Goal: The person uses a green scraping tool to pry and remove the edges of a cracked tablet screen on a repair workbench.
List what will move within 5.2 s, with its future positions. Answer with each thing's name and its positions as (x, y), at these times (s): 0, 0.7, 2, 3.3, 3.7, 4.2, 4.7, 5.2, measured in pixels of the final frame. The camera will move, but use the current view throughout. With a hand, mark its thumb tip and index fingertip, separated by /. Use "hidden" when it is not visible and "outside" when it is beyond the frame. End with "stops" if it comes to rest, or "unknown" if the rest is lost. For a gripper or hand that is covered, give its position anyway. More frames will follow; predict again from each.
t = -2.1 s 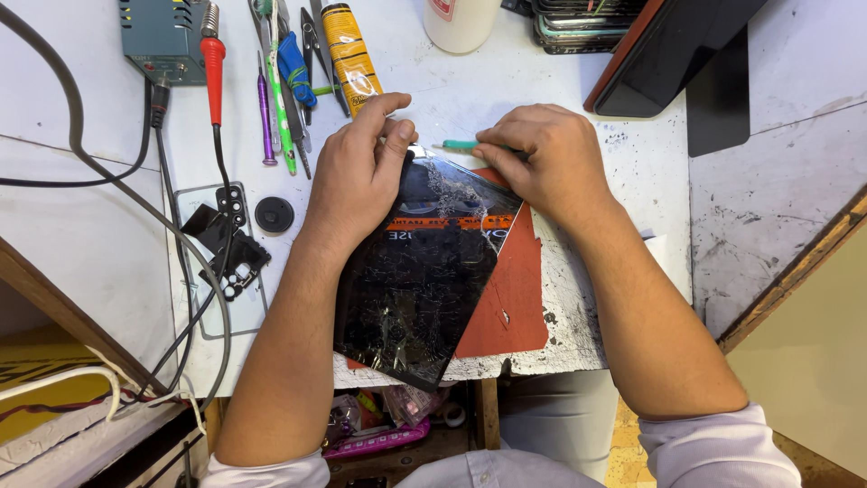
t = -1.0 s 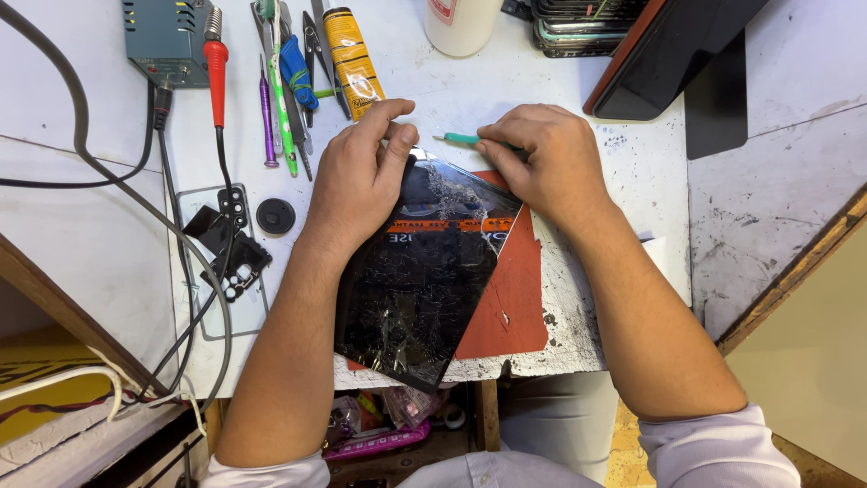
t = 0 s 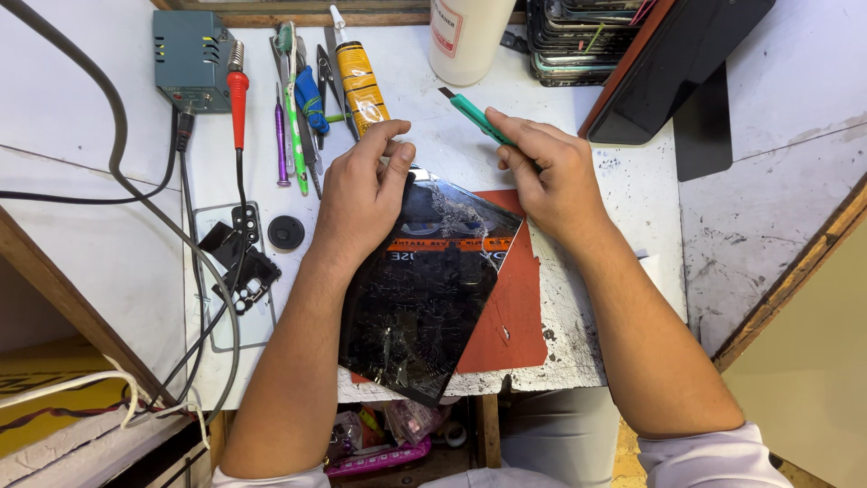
green utility knife: (481, 119) (459, 171) (458, 186) stops
right hand: (503, 153)/(487, 110) (484, 181)/(461, 161) (482, 193)/(462, 182) (481, 189)/(464, 179) (480, 189)/(462, 178) stops

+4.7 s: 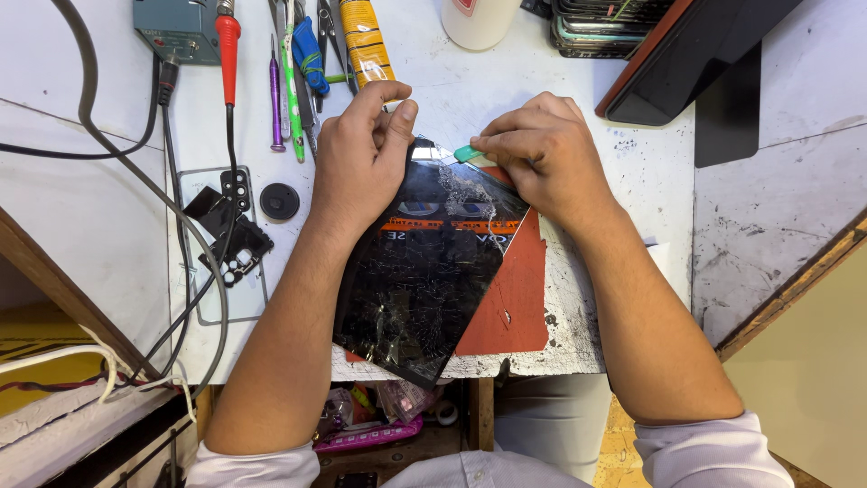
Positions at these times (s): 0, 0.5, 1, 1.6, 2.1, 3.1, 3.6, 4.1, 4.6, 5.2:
green utility knife: (469, 152) (470, 154) (479, 132) (477, 142) (480, 133) (471, 144) stops
left hand: (415, 104)/(409, 97) (415, 107)/(409, 98) (421, 122)/(417, 112) stops
right hand: (495, 155)/(474, 146) (498, 160)/(476, 145) (498, 140)/(483, 126) (498, 149)/(486, 135) (497, 140)/(492, 126) (491, 153)/(481, 139) stops

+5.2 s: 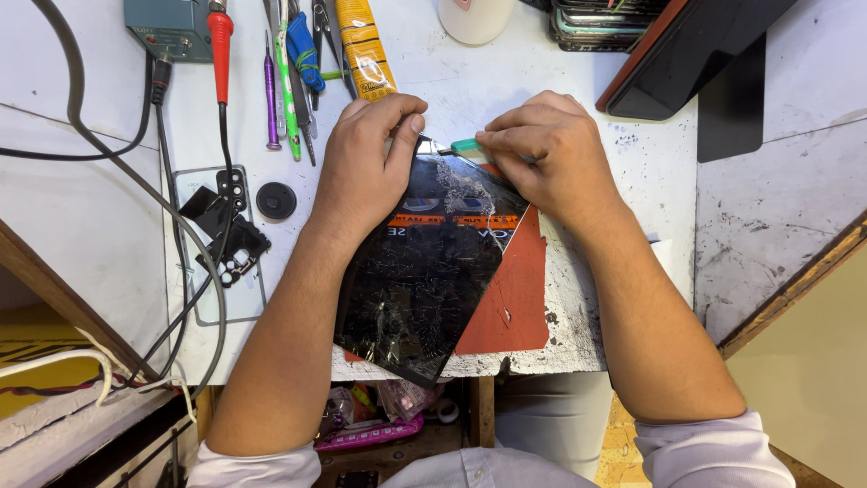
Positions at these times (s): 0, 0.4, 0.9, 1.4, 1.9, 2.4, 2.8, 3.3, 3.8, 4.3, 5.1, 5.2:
green utility knife: (466, 145) (465, 143) (469, 129) (482, 116) (488, 110) (483, 120) (480, 125) (504, 104) (511, 99) (511, 97) (500, 128) (495, 137)
left hand: (417, 118)/(420, 111) (417, 118)/(420, 110) (419, 118)/(421, 108) (427, 118)/(429, 104) (422, 108)/(427, 80) (428, 116)/(430, 94) (439, 125)/(427, 129) (434, 115)/(439, 105) (431, 104)/(439, 85) (431, 107)/(437, 69) (416, 111)/(416, 123) (409, 109)/(413, 118)
right hand: (487, 153)/(478, 138) (486, 150)/(478, 137) (488, 136)/(481, 123) (499, 126)/(493, 111) (504, 118)/(501, 105) (501, 126)/(497, 109) (493, 133)/(487, 118) (515, 110)/(512, 91) (519, 107)/(518, 90) (521, 104)/(520, 86) (514, 137)/(508, 113) (512, 146)/(504, 125)

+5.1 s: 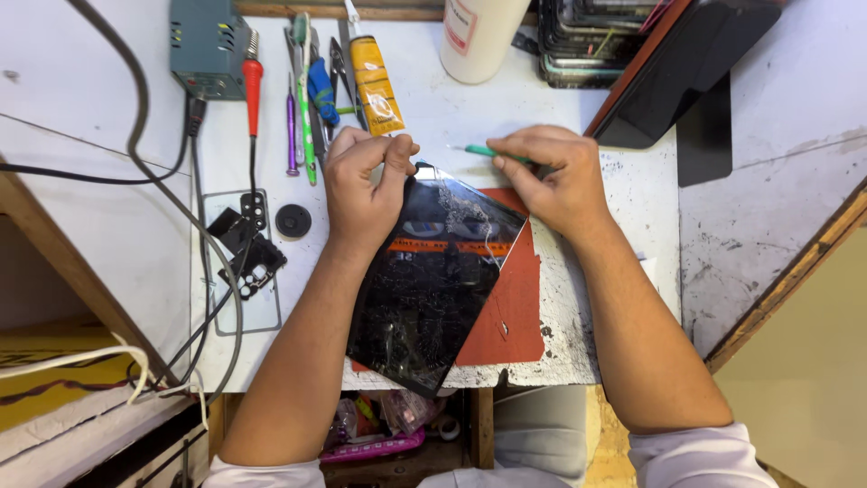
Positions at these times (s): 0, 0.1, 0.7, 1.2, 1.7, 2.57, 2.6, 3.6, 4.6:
green utility knife: (488, 152) (483, 159) (466, 173) (470, 176) (467, 175) stops
left hand: (414, 138)/(415, 148) (409, 136)/(412, 144) (413, 136)/(410, 152) (415, 132)/(412, 147) (416, 133)/(411, 150) (411, 133)/(411, 142) (412, 133)/(411, 142) (397, 128)/(401, 127) (396, 126)/(400, 126)
right hand: (500, 159)/(494, 139) (499, 167)/(491, 149) (493, 176)/(478, 163) (492, 184)/(477, 172) stops

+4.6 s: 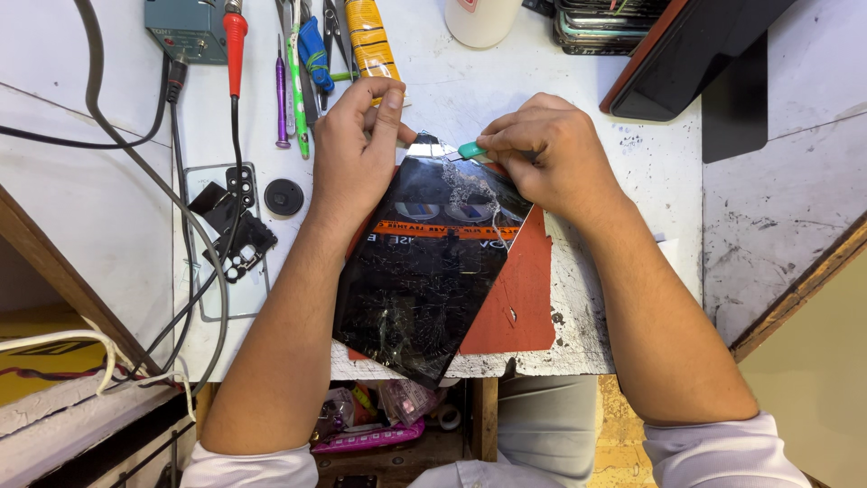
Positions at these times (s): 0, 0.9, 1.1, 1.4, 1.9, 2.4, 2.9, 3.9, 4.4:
right hand: (498, 155)/(481, 144) (492, 154)/(478, 142) (492, 153)/(478, 141) (494, 154)/(476, 142) (493, 150)/(475, 140) (495, 149)/(475, 139) (493, 151)/(475, 139) (497, 151)/(473, 138) (496, 139)/(478, 126)

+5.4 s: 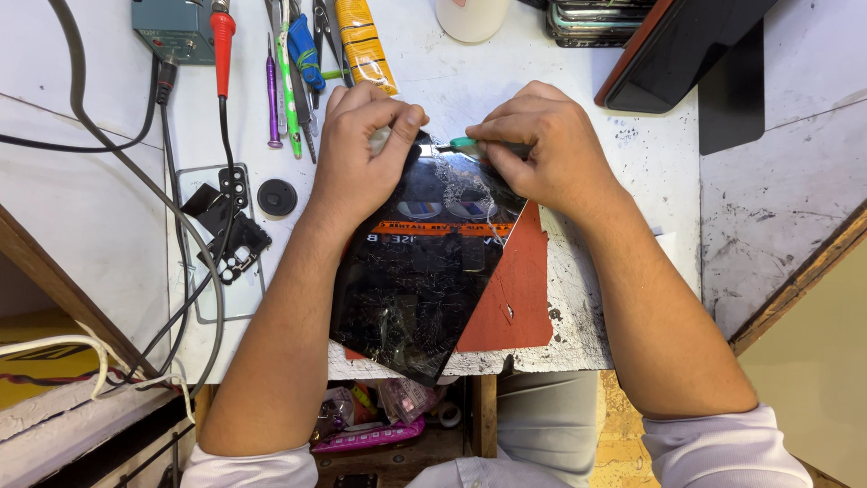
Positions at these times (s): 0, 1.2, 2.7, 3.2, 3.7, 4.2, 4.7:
green utility knife: (463, 142) (473, 116) (482, 102) (478, 106) (476, 111) (474, 113) (475, 128)
left hand: (423, 111)/(417, 120) (431, 123)/(433, 120) (446, 137)/(445, 109) (446, 131)/(436, 81) (442, 127)/(428, 68) (443, 128)/(427, 66) (424, 113)/(422, 85)
right hand: (491, 147)/(473, 133) (491, 125)/(483, 111) (500, 113)/(492, 97) (497, 115)/(491, 101) (492, 120)/(484, 106) (488, 121)/(483, 106) (496, 131)/(485, 116)

